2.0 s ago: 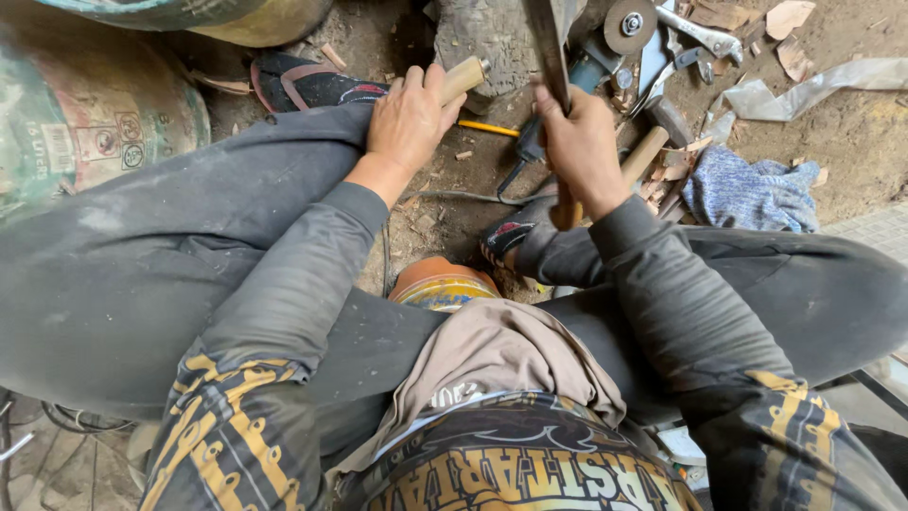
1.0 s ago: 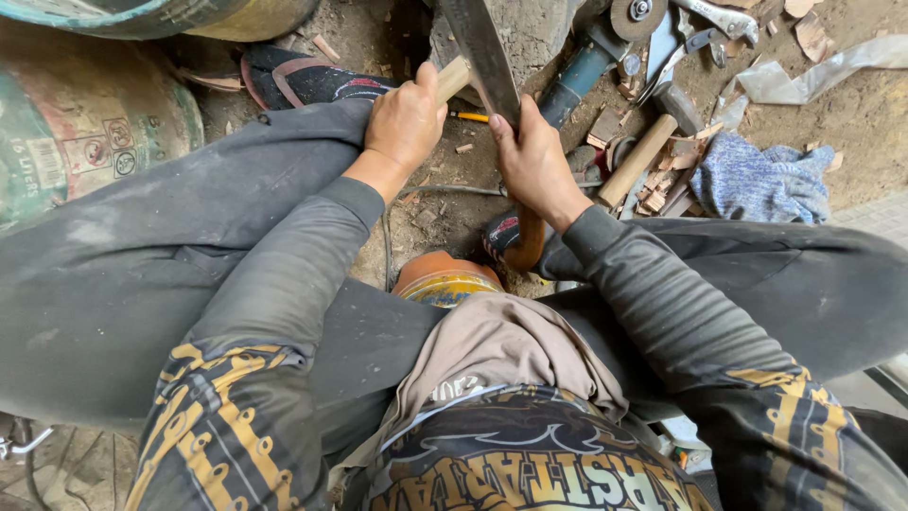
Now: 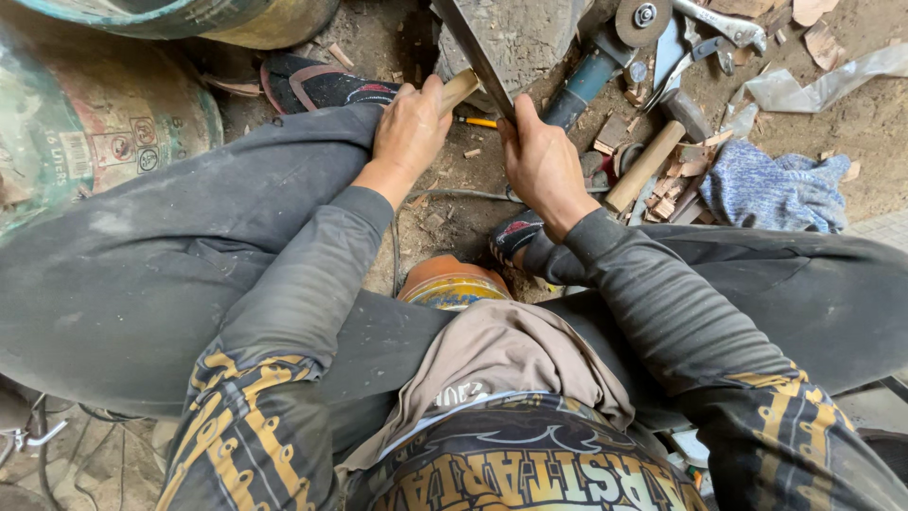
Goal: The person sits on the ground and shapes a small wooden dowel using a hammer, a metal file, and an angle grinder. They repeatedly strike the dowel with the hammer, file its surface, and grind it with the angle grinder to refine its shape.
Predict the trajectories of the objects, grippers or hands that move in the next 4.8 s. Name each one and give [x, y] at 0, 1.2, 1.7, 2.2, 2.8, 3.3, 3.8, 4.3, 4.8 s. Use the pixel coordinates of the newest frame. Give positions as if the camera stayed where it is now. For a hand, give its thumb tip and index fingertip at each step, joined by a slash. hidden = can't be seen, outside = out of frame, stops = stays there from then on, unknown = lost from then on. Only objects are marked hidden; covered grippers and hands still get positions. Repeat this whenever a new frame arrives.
wooden handle with metal ferrule: [454, 92] [456, 94] [462, 95] [464, 82] [470, 89] [465, 82] stops
machete with wooden grip: [495, 88] [508, 88] [497, 93] [564, 61] [508, 89] [544, 61] [503, 89] [502, 84] [480, 69]
left hand: [447, 114]/[436, 95] [448, 121]/[439, 93] [442, 113]/[440, 94] [466, 109]/[443, 90] [470, 108]/[449, 90] [467, 102]/[443, 86] [462, 102]/[449, 76] [465, 104]/[452, 79] [450, 96]/[447, 80]
right hand: [501, 121]/[518, 117] [512, 120]/[529, 119] [505, 132]/[519, 126] [549, 98]/[563, 98] [515, 128]/[530, 127] [545, 101]/[556, 102] [513, 124]/[526, 130] [509, 123]/[523, 125] [519, 111]/[523, 104]

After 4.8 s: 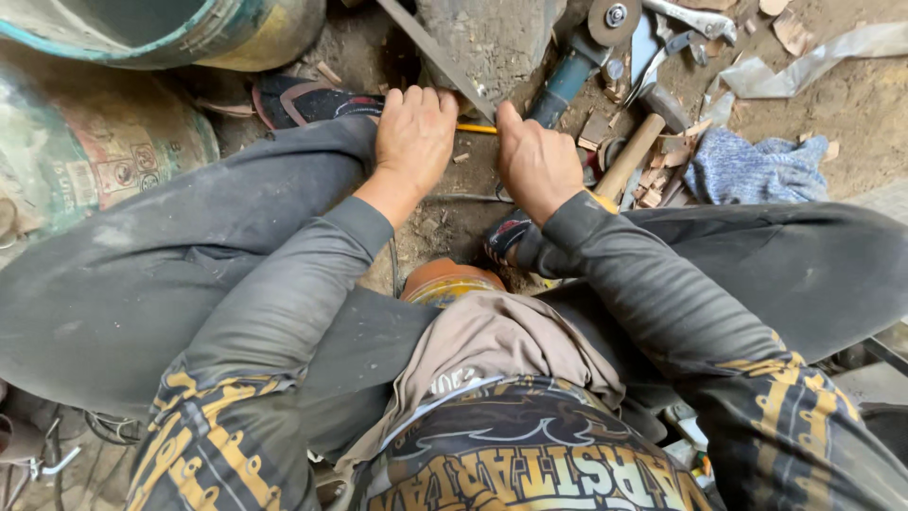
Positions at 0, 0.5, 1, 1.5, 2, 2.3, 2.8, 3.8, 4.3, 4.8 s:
machete with wooden grip: [468, 89] [511, 99] [513, 106] [505, 112] [500, 111] [496, 107] [505, 115] [519, 99] [487, 112] [466, 96]
right hand: [509, 127]/[512, 120] [513, 125]/[527, 132] [510, 131]/[515, 138] [499, 135]/[509, 149] [491, 128]/[505, 138] [495, 135]/[512, 141] [496, 134]/[509, 153] [512, 119]/[526, 127] [498, 144]/[518, 144] [503, 135]/[506, 126]

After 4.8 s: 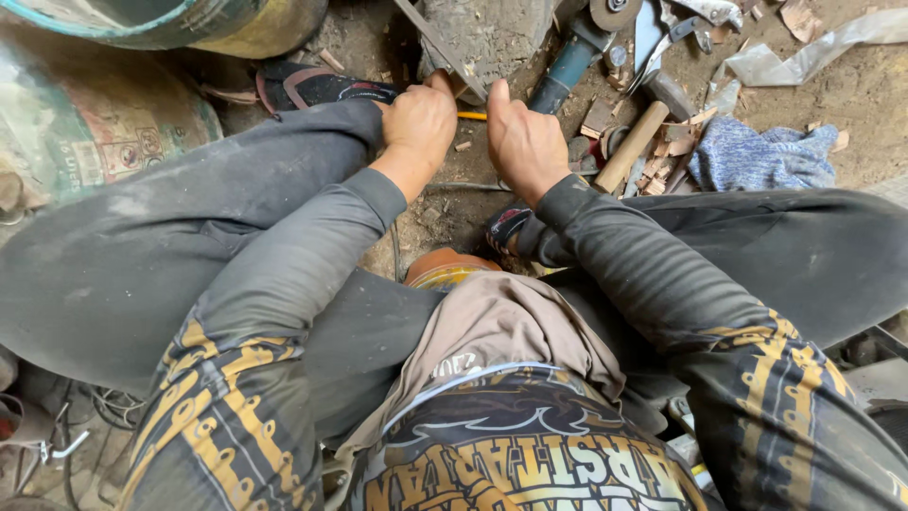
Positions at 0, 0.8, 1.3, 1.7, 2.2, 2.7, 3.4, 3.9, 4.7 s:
wooden handle with metal ferrule: [451, 85] [455, 82] [459, 85] [463, 69] [450, 66] [458, 70] [460, 73] [453, 75] [488, 66]
machete with wooden grip: [464, 74] [487, 82] [473, 55] [481, 42] [483, 49] [504, 51] [495, 43] [594, 28] [730, 88]
left hand: [434, 95]/[426, 92] [435, 101]/[428, 80] [438, 103]/[432, 85] [438, 105]/[436, 81] [442, 100]/[436, 86] [436, 100]/[436, 69] [441, 93]/[436, 72] [457, 89]/[434, 52] [515, 77]/[509, 25]
right hand: [501, 115]/[504, 105] [499, 125]/[520, 125] [497, 120]/[519, 122] [494, 113]/[512, 109] [510, 118]/[514, 101] [503, 101]/[522, 102] [507, 101]/[516, 92] [564, 73]/[581, 76] [652, 94]/[666, 106]

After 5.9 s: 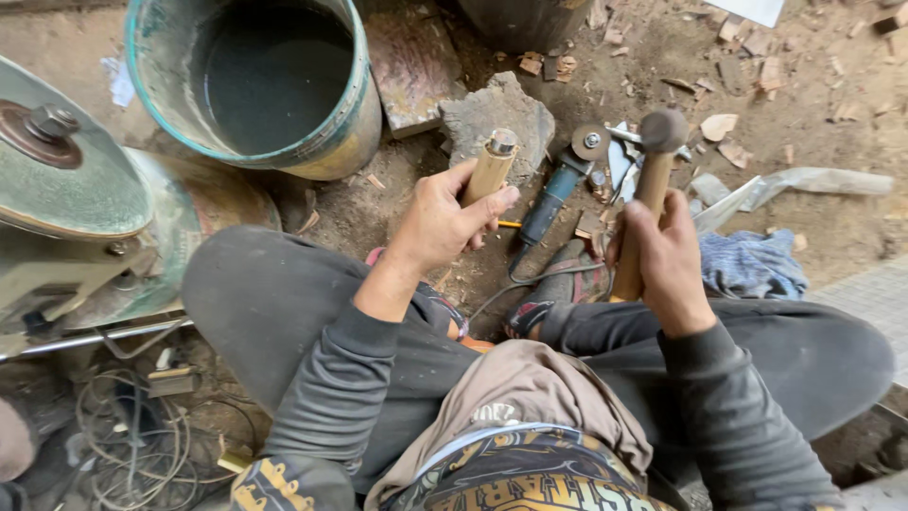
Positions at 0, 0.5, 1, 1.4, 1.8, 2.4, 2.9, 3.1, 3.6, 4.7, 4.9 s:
wooden handle with metal ferrule: [487, 177] [497, 224] [486, 224] [487, 209] [494, 217] [483, 179] [509, 130] [512, 128] [510, 134] [518, 131] [517, 125]
small sledge hammer: [654, 177] [583, 243] [611, 270] [646, 265] [590, 251] [653, 249] [582, 161] [559, 146] [541, 146] [547, 128] [543, 125]
left hand: [512, 197]/[506, 193] [491, 228]/[485, 207] [499, 240]/[476, 223] [496, 231]/[479, 210] [502, 246]/[487, 221] [504, 185]/[489, 166] [529, 122]/[520, 129] [527, 123]/[517, 130] [520, 123]/[512, 125] [529, 119]/[512, 132] [525, 113]/[511, 127]
right hand: [638, 209]/[637, 211] [573, 298]/[590, 284] [613, 287]/[607, 275] [656, 291]/[646, 282] [609, 283]/[608, 289] [623, 256]/[646, 225] [566, 170]/[572, 151] [550, 148]/[555, 139] [532, 145]/[541, 147] [543, 136]/[547, 129] [542, 130]/[547, 125]

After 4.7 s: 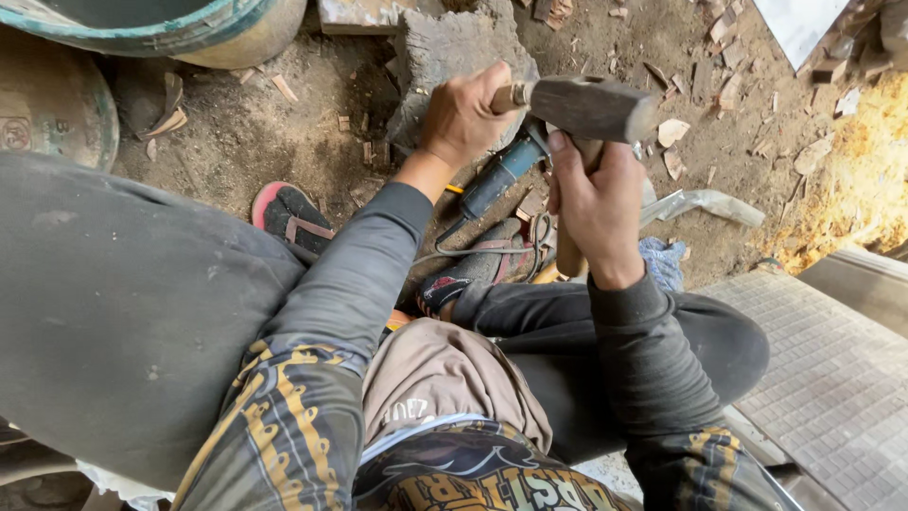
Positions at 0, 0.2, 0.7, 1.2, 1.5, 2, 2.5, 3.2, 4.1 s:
wooden handle with metal ferrule: [504, 99] [505, 91] [501, 85] [471, 55] [487, 86] [543, 154] [593, 254] [588, 285] [585, 284]
small sledge hammer: [585, 150] [580, 144] [558, 168] [553, 146] [573, 153] [538, 176] [540, 177] [538, 174] [550, 173]
left hand: [522, 89]/[496, 97] [520, 80]/[497, 91] [511, 69]/[493, 76] [501, 58]/[486, 48] [511, 59]/[511, 41] [554, 75]/[570, 132] [618, 197]/[628, 205] [642, 284]/[620, 253] [639, 278]/[627, 232]
right hand: [558, 142]/[561, 131] [560, 134]/[564, 126] [539, 142]/[547, 130] [543, 138]/[549, 135] [554, 139]/[554, 133] [522, 156]/[526, 168] [526, 158]/[530, 167] [513, 167]/[529, 166] [507, 176]/[508, 158]

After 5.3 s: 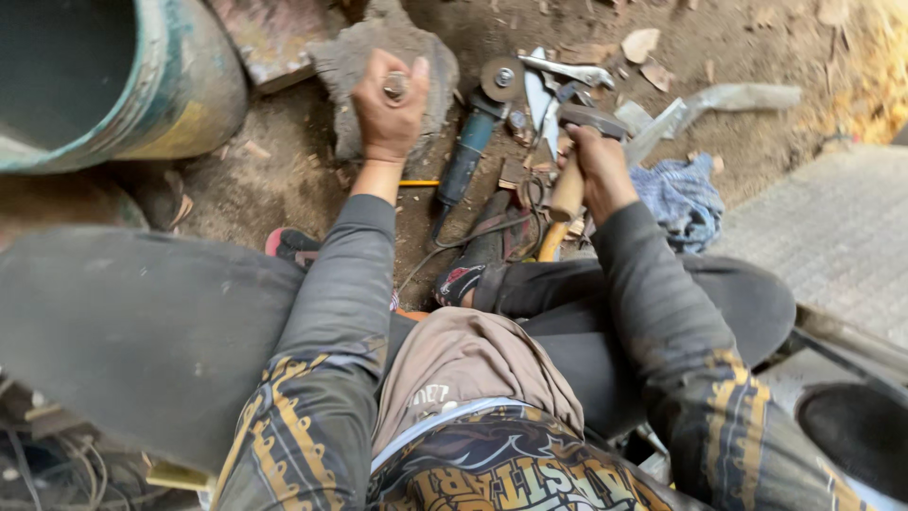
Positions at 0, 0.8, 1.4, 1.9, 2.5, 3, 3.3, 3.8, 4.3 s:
wooden handle with metal ferrule: [394, 89] [406, 103] [397, 98] [390, 109] [402, 93] [410, 101] [415, 99] [405, 96] [403, 112]
small sledge hammer: [582, 153] [550, 89] [465, 91] [441, 143] [488, 140] [530, 78] [464, 127] [489, 101] [487, 105]
left hand: [423, 62]/[405, 80] [426, 81]/[412, 100] [419, 80]/[403, 91] [408, 86]/[395, 90] [427, 88]/[411, 88] [436, 90]/[418, 102] [438, 87]/[414, 87] [411, 73]/[412, 70] [390, 71]/[419, 81]
right hand: [570, 119]/[570, 128] [476, 88]/[471, 72] [429, 97]/[423, 72] [402, 134]/[417, 121] [455, 139]/[456, 131] [461, 73]/[462, 60] [427, 120]/[433, 100] [449, 99]/[455, 90] [447, 101]/[453, 92]

